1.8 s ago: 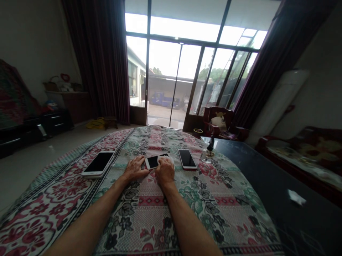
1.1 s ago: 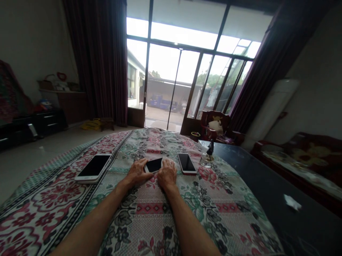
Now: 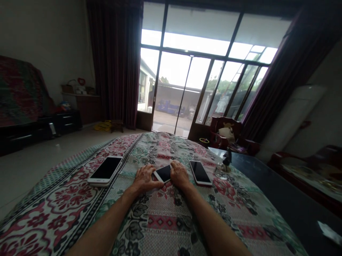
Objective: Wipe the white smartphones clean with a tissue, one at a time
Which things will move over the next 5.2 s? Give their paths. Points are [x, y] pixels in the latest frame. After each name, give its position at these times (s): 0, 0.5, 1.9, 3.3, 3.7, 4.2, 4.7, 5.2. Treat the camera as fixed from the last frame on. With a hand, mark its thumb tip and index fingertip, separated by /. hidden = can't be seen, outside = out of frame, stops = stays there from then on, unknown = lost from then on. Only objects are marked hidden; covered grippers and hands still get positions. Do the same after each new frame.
left hand: [161, 184]/[157, 171] [161, 185]/[157, 171] [153, 179]/[157, 175] [159, 182]/[156, 169] stops
right hand: [173, 168]/[169, 165] [166, 173]/[161, 168] [176, 169]/[173, 169] [176, 167]/[173, 164] [165, 173]/[160, 170] [170, 168]/[165, 169] [169, 173]/[164, 168] [167, 170]/[161, 170]

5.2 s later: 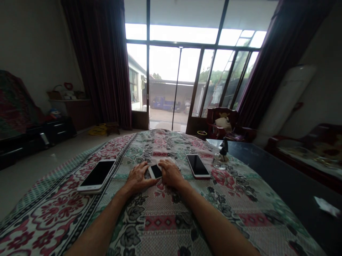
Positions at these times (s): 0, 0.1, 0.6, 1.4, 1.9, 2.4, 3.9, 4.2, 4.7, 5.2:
white tissue: [164, 162] [168, 159] [157, 165] [164, 162] [166, 160] [170, 159] [174, 166] [172, 165] [170, 167] [169, 176]
left hand: [155, 180]/[151, 167] [154, 180]/[151, 167] [154, 179]/[150, 167] [155, 180]/[150, 167] [154, 180]/[151, 168] [155, 181]/[150, 166] [158, 185]/[156, 181] [159, 184]/[159, 180] [162, 183]/[161, 175] [162, 183]/[161, 175]
right hand: [162, 167]/[157, 168] [168, 164]/[163, 164] [155, 174]/[150, 174] [164, 171]/[158, 169] [166, 167]/[159, 166] [172, 164]/[167, 161] [176, 172]/[170, 166] [175, 169]/[169, 164] [173, 174]/[166, 170] [172, 184]/[165, 179]

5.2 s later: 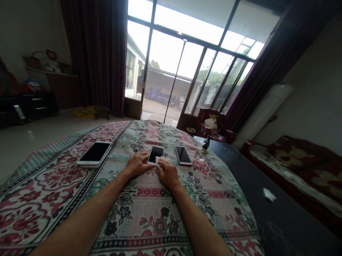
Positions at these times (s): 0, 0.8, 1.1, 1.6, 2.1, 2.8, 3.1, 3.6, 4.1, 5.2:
white tissue: [159, 161] [159, 149] [159, 148] [160, 157] [158, 162] [154, 146] [153, 148] [152, 154] [152, 157] [154, 156]
left hand: [153, 165]/[152, 159] [153, 165]/[152, 159] [153, 165]/[152, 159] [154, 165]/[153, 158] [153, 165]/[153, 159] [154, 164]/[153, 159] [153, 165]/[150, 160] [145, 163]/[149, 162] [143, 162]/[149, 162] [142, 163]/[150, 160]
right hand: [161, 167]/[156, 163] [162, 153]/[157, 152] [161, 151]/[157, 149] [162, 163]/[156, 159] [161, 170]/[154, 163] [155, 149]/[150, 149] [153, 151]/[149, 150] [151, 160]/[145, 158] [150, 165]/[145, 162] [153, 164]/[148, 165]

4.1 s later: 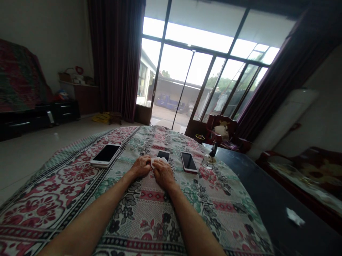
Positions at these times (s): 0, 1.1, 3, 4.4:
white tissue: [157, 161] [159, 161] [150, 154] [162, 156]
left hand: [149, 166]/[154, 166] [147, 166]/[155, 164] [143, 160]/[148, 155] [146, 160]/[151, 153]
right hand: [154, 168]/[150, 165] [157, 168]/[153, 168] [151, 158]/[148, 159] [166, 158]/[160, 156]

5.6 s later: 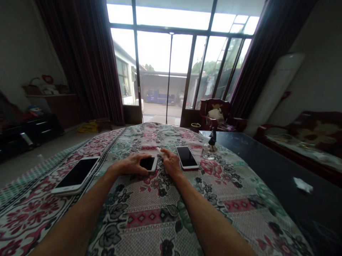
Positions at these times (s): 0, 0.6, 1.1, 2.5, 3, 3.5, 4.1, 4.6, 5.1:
white smartphone: [145, 164] [136, 157] [138, 158] [138, 157] [139, 158] [137, 156] [139, 159] [134, 162] [140, 165]
white tissue: [161, 153] [153, 160] [154, 162] [156, 165] [156, 165] [155, 168] [157, 168] [156, 158] [154, 159]
left hand: [147, 172]/[153, 156] [143, 163]/[147, 151] [144, 163]/[150, 152] [145, 163]/[149, 152] [146, 163]/[150, 152] [145, 161]/[146, 149] [146, 163]/[150, 151] [147, 163]/[146, 152] unknown
right hand: [165, 154]/[160, 150] [155, 158]/[149, 154] [156, 157]/[151, 152] [157, 158]/[152, 153] [157, 157]/[152, 152] [155, 158]/[150, 153] [157, 157]/[153, 153] [162, 153]/[158, 151] [159, 155]/[155, 152]

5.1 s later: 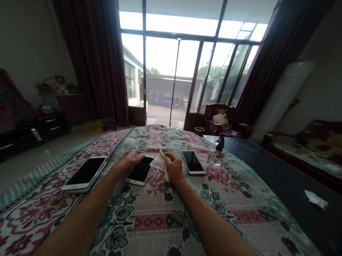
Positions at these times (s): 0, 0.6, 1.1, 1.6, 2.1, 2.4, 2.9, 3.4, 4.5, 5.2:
white smartphone: [146, 167] [153, 171] [159, 170] [155, 170] [148, 157] [144, 155] [147, 157] [145, 157] [143, 156] [142, 158]
white tissue: [160, 162] [166, 157] [168, 155] [167, 155] [165, 161] [160, 170] [162, 168] [160, 171] [159, 174] [163, 180]
right hand: [166, 158]/[162, 155] [173, 154]/[170, 151] [176, 152]/[173, 148] [174, 152]/[170, 149] [167, 151]/[165, 148] [159, 154]/[156, 153] [163, 154]/[160, 153] [161, 156]/[157, 154] [159, 158]/[155, 158] [156, 163]/[153, 168]

